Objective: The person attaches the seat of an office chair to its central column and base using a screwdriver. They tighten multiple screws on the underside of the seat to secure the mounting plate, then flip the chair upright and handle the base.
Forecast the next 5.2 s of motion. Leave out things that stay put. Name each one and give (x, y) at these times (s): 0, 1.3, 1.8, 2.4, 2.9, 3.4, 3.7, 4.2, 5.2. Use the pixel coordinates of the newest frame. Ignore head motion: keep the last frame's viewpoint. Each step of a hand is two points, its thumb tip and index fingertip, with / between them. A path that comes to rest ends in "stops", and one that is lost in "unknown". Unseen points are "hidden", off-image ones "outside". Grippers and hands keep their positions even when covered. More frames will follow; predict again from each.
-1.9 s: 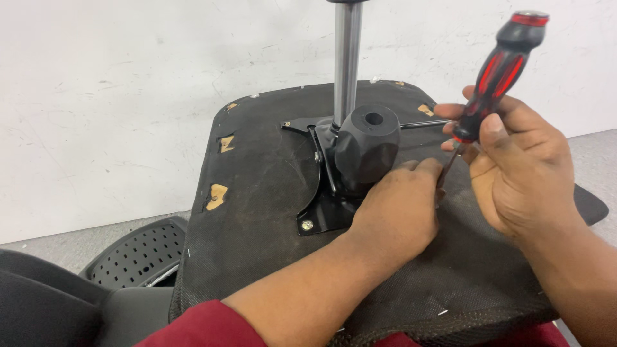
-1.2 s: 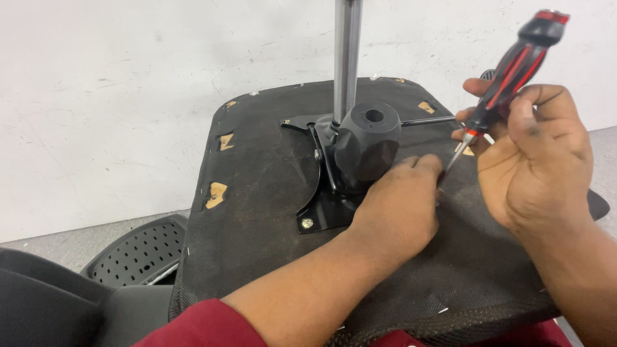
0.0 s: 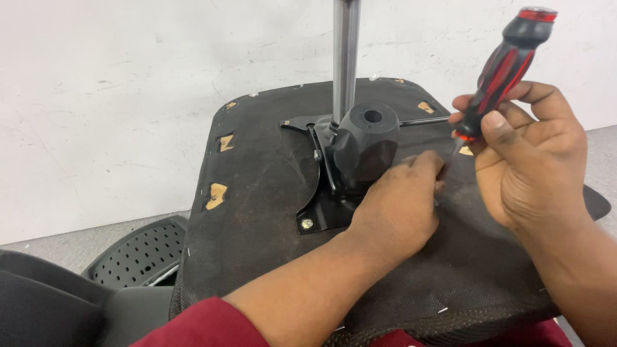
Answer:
red and black screwdriver: (487, 97) (498, 101) (531, 110) (512, 106) (502, 102) (495, 104) (501, 104) stops
left hand: (433, 195)/(435, 172) (432, 198)/(439, 177) (455, 195)/(433, 180) (433, 200)/(438, 182) (444, 189)/(435, 183) (448, 187)/(439, 185) (440, 185)/(439, 178) (456, 194)/(437, 184) (437, 187)/(443, 177)
right hand: (490, 115)/(503, 87) (504, 122)/(481, 93) (470, 127)/(496, 119) (510, 134)/(490, 95) (466, 128)/(499, 107) (474, 128)/(487, 100) (464, 136)/(477, 94) (476, 137)/(502, 107) (472, 137)/(502, 106)

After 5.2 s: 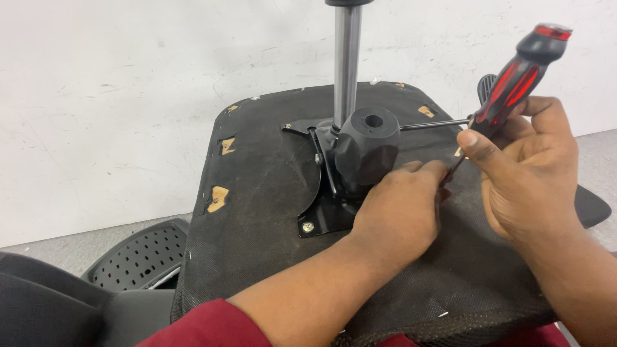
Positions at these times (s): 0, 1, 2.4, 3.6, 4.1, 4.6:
red and black screwdriver: (499, 105) (490, 103) (493, 106) (484, 105) stops
left hand: (436, 189)/(443, 179) (421, 210)/(444, 159) (451, 190)/(445, 172) (441, 186)/(444, 171) (447, 188)/(434, 173) (439, 181)/(435, 169)
right hand: (471, 140)/(501, 110) (538, 71)/(538, 18) (497, 80)/(543, 23) (478, 123)/(473, 88) (457, 127)/(471, 109) (458, 128)/(460, 109)

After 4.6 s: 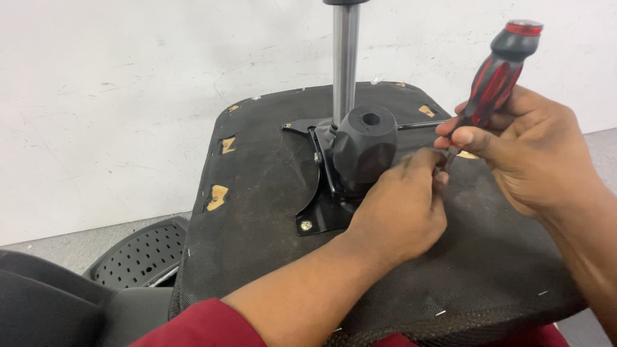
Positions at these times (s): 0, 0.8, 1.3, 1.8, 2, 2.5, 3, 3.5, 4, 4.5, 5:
red and black screwdriver: (481, 104) (495, 106) (491, 103) (480, 103) (478, 104) (478, 106) (480, 101) (480, 104) (482, 102) (476, 106) (477, 102)
left hand: (440, 181)/(436, 169) (439, 185)/(448, 170) (440, 185)/(433, 178) (449, 188)/(435, 174) (442, 185)/(432, 167) (448, 188)/(434, 170) (441, 187)/(437, 170) (444, 188)/(435, 169) (441, 190)/(438, 169) (437, 191)/(437, 180) (445, 204)/(434, 181)
right hand: (458, 127)/(460, 109) (478, 126)/(455, 110) (486, 117)/(462, 101) (463, 125)/(465, 112) (462, 125)/(456, 106) (466, 134)/(465, 123) (462, 124)/(455, 93) (459, 131)/(475, 127) (480, 114)/(459, 97) (453, 130)/(472, 112) (464, 129)/(450, 110)

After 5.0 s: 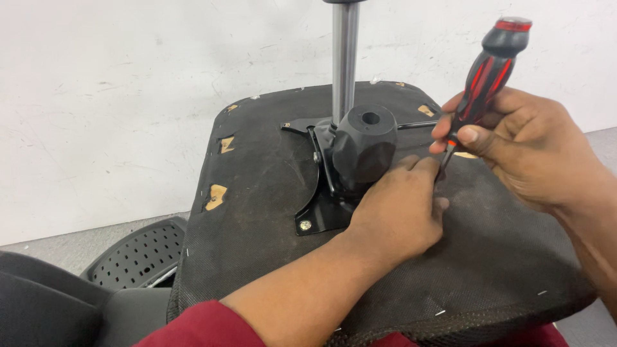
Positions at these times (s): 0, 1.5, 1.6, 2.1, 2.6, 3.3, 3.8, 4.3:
red and black screwdriver: (474, 103) (487, 102) (483, 104) (465, 102) (477, 103) (478, 102) (471, 105) (484, 105)
left hand: (441, 205)/(431, 182) (439, 187)/(434, 177) (438, 187)/(433, 175) (438, 190)/(432, 180) (435, 190)/(429, 173) (441, 191)/(431, 180) (446, 201)/(431, 176) (434, 195)/(431, 172)
right hand: (462, 129)/(447, 111) (486, 120)/(462, 78) (481, 124)/(449, 99) (450, 130)/(438, 114) (445, 131)/(453, 114) (469, 125)/(448, 107) (456, 127)/(449, 111) (458, 125)/(460, 112)

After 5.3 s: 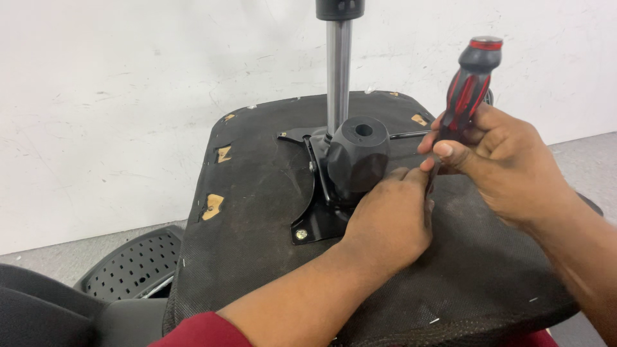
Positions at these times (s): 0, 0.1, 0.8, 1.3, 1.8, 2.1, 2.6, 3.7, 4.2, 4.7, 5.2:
red and black screwdriver: (457, 118) (467, 117) (481, 121) (464, 119) (475, 123) (471, 122) (472, 126) (472, 125) (472, 126) (479, 127) (478, 126)
left hand: (428, 205)/(422, 184) (430, 204)/(422, 184) (428, 206)/(424, 188) (433, 207)/(422, 186) (430, 201)/(426, 193) (432, 203)/(424, 196) (429, 205)/(424, 200) (430, 204)/(425, 198) (426, 207)/(426, 198) (427, 206)/(423, 198) (430, 207)/(421, 195)
right hand: (438, 144)/(437, 134) (442, 146)/(443, 133) (467, 146)/(441, 135) (442, 146)/(438, 134) (447, 148)/(446, 130) (454, 146)/(440, 137) (449, 144)/(447, 130) (459, 158)/(439, 129) (451, 159)/(440, 139) (452, 160)/(450, 140) (463, 155)/(448, 120)

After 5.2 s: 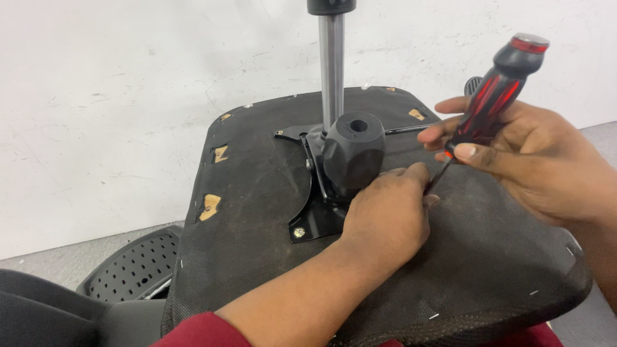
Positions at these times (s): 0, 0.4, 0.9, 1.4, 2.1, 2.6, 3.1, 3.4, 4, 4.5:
right hand: (463, 147)/(448, 112) (463, 143)/(445, 131) (456, 140)/(448, 122) (447, 142)/(446, 127) (445, 143)/(445, 128) (460, 133)/(450, 121) (462, 143)/(449, 118) (456, 140)/(448, 120) (450, 139)/(450, 125) (449, 139)/(456, 123)

